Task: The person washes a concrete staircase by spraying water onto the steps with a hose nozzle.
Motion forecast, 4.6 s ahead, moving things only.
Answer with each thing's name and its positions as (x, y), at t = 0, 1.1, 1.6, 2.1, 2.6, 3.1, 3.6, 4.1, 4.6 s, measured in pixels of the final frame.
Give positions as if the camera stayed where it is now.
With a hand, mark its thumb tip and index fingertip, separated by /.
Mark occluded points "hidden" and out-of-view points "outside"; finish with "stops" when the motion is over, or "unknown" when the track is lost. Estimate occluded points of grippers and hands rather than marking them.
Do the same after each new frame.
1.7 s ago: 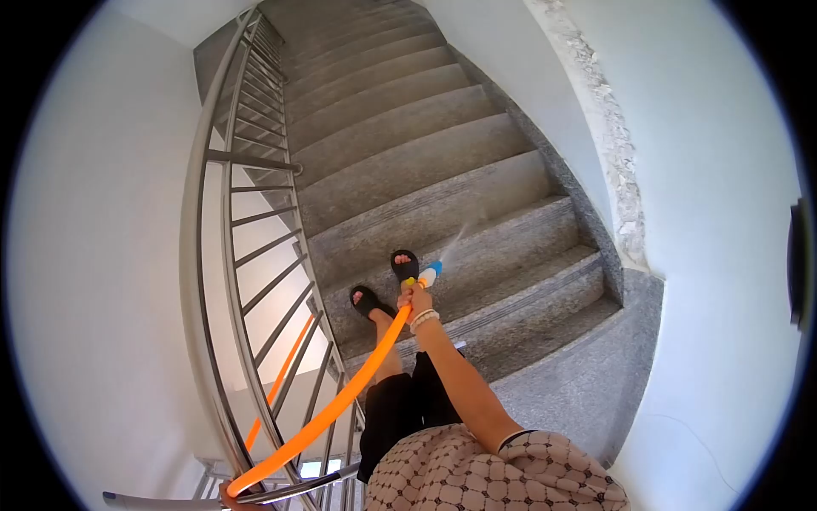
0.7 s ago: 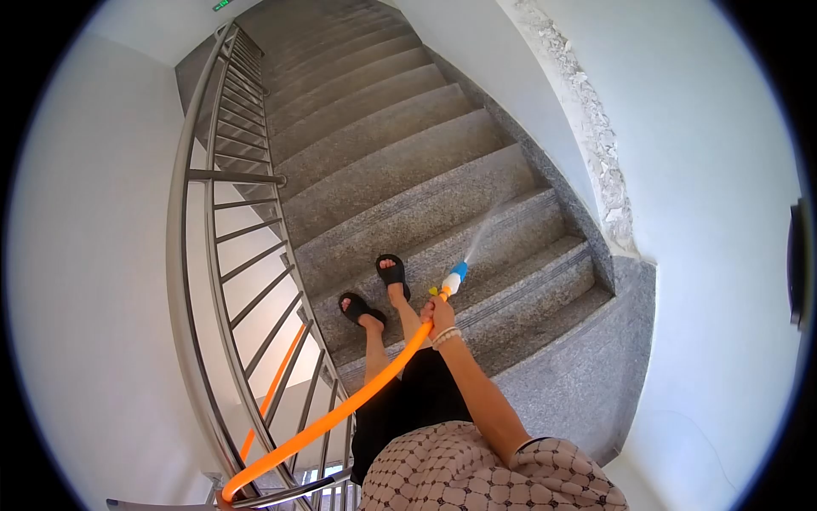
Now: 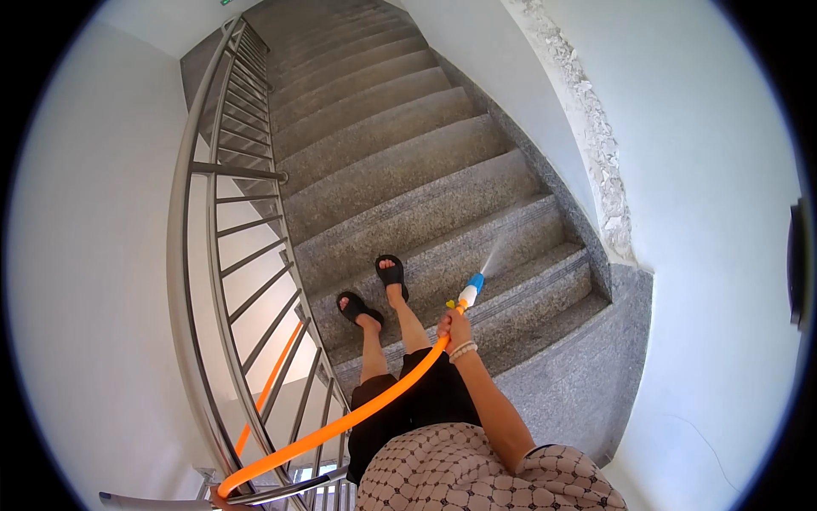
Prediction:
orange hose with spray nozzle: (357, 415) (354, 425) (358, 419) (364, 422) (360, 416) (318, 423) (294, 465) (248, 433) (191, 258)
mop with white and metal handle: (249, 500) (248, 500) (250, 500) (251, 500) (248, 498) (239, 510) (184, 448) (174, 420) (168, 379)
left hand: (217, 492)/(223, 485) (210, 491)/(225, 491) (212, 492)/(225, 493) (212, 490)/(227, 495) (210, 487)/(222, 490) (211, 498)/(220, 496) (169, 435)/(182, 438) (153, 409)/(171, 409) (148, 368)/(162, 373)
right hand: (449, 310)/(451, 315) (414, 314)/(417, 319) (433, 309)/(436, 312) (451, 322)/(455, 326) (456, 309)/(459, 315) (404, 282)/(412, 286) (270, 303)/(281, 312) (114, 364)/(127, 344) (119, 159)/(134, 145)

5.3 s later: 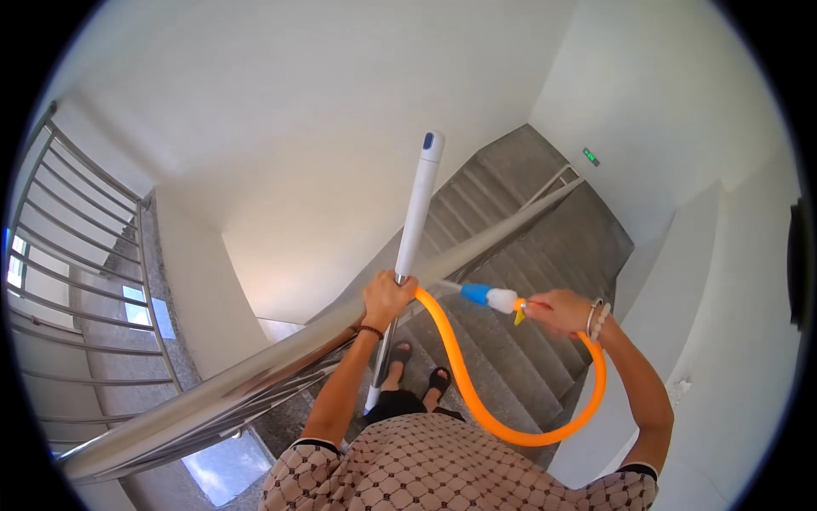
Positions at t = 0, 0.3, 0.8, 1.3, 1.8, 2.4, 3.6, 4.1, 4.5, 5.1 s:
orange hose with spray nozzle: (504, 433) (523, 400) (527, 390) (525, 388) (525, 388) (524, 384) (504, 406) (476, 426) (506, 395) (513, 390)
right hand: (534, 308)/(538, 318) (590, 283)/(593, 295) (639, 296)/(640, 317) (645, 317)/(647, 313) (651, 311)/(652, 312) (649, 313)/(654, 306) (618, 327)/(621, 325) (576, 351)/(574, 343) (619, 336)/(622, 328) (634, 324)/(640, 317)

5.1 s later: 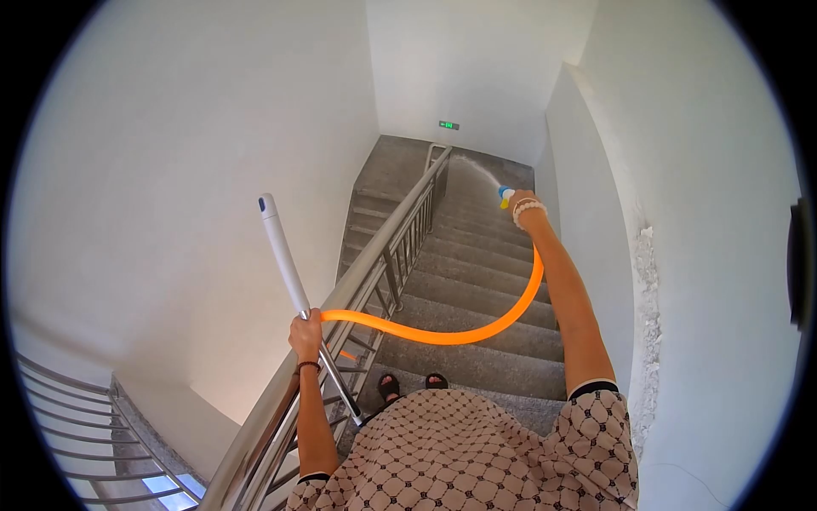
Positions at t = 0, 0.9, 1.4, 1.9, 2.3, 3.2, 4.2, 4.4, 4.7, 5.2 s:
orange hose with spray nozzle: (449, 339) (428, 403) (402, 395) (383, 394) (383, 381) (386, 376) (386, 375) (386, 372) (390, 373) (388, 385)
mop with white and metal handle: (308, 319) (307, 317) (315, 322) (314, 311) (317, 308) (317, 311) (318, 310) stops
left hand: (314, 311)/(312, 322) (316, 308)/(314, 321) (318, 307)/(319, 318) (321, 305)/(320, 316) (323, 302)/(322, 314) (324, 305)/(321, 316) (325, 304)/(323, 316) stops
right hand: (518, 217)/(520, 208) (448, 306)/(447, 302) (450, 357)/(450, 363) (406, 358)/(406, 362) (404, 342)/(403, 346) (411, 330)/(409, 335) (411, 328)/(410, 332) (411, 320)/(410, 325) (421, 326)/(419, 330) (419, 364)/(412, 364)

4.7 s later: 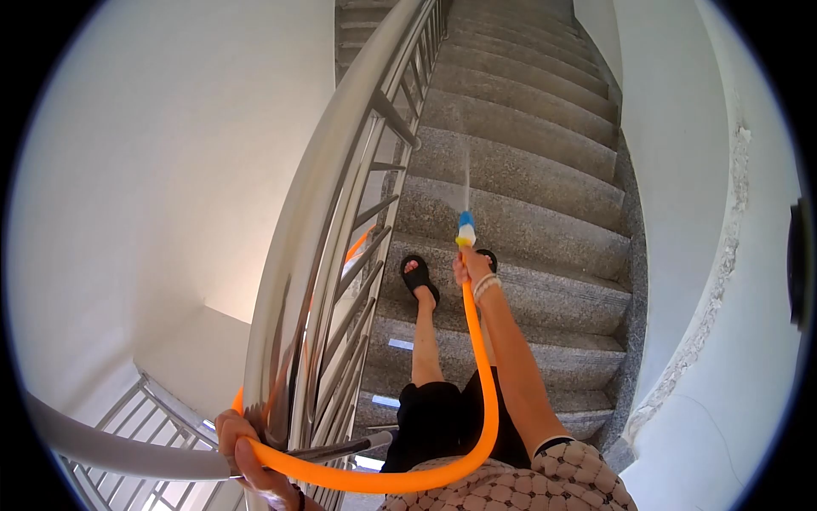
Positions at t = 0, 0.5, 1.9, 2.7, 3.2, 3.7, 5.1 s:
orange hose with spray nozzle: (415, 482) (413, 507) (473, 472) (470, 469) (468, 458) (470, 458) (476, 470)
right hand: (462, 247)/(459, 256) (460, 320)/(449, 324) (390, 246)/(393, 257) (398, 285)/(406, 296) (398, 278)/(409, 288) (406, 257)/(412, 268) (400, 244)/(401, 257)

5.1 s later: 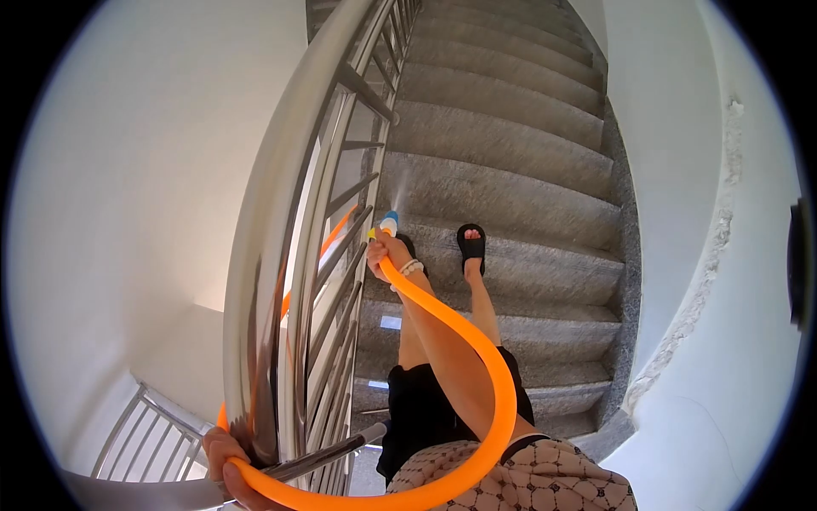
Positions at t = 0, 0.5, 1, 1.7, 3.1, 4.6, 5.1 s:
orange hose with spray nozzle: (472, 469) (469, 467) (459, 465) (456, 416) (489, 394) (502, 394) (504, 375)
mop with white and metal handle: (232, 487) (235, 488) (239, 486) (251, 482) (295, 475) (297, 478) (288, 473)
left hand: (225, 460)/(242, 463) (230, 458)/(245, 461) (227, 458)/(243, 463) (240, 452)/(240, 446) (243, 454)/(265, 450) (250, 462)/(273, 464) (241, 454)/(264, 444)
right hand: (378, 227)/(381, 242) (413, 220)/(414, 236) (474, 238)/(473, 252) (492, 240)/(489, 252) (552, 271)/(549, 285) (564, 290)/(557, 300) (573, 283)/(567, 289)

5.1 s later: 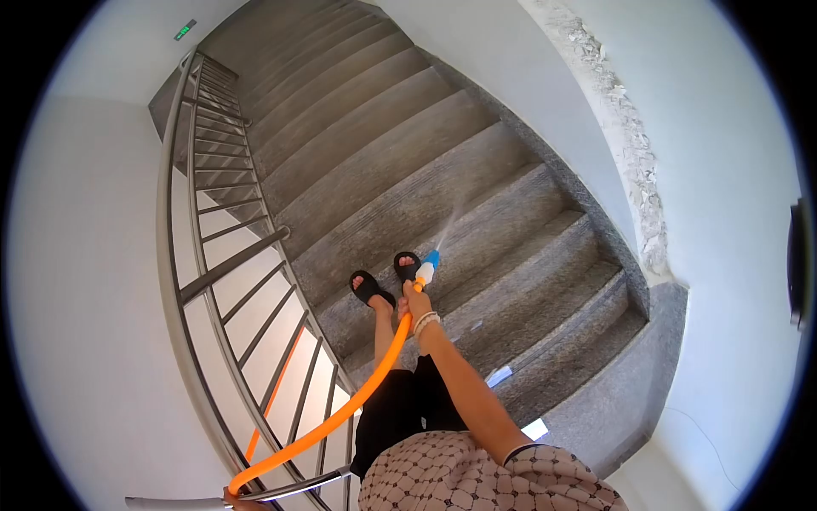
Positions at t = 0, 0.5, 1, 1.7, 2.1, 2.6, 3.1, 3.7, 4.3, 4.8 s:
orange hose with spray nozzle: (350, 408) (346, 419) (345, 399) (363, 408) (366, 411) (371, 414) (373, 418) (371, 419) (372, 420) (359, 431)
right hand: (408, 282)/(407, 291) (397, 278)/(394, 297) (402, 265)/(401, 275) (435, 289)/(432, 299) (439, 288)/(436, 301) (458, 295)/(446, 310) (456, 295)/(445, 310) unknown

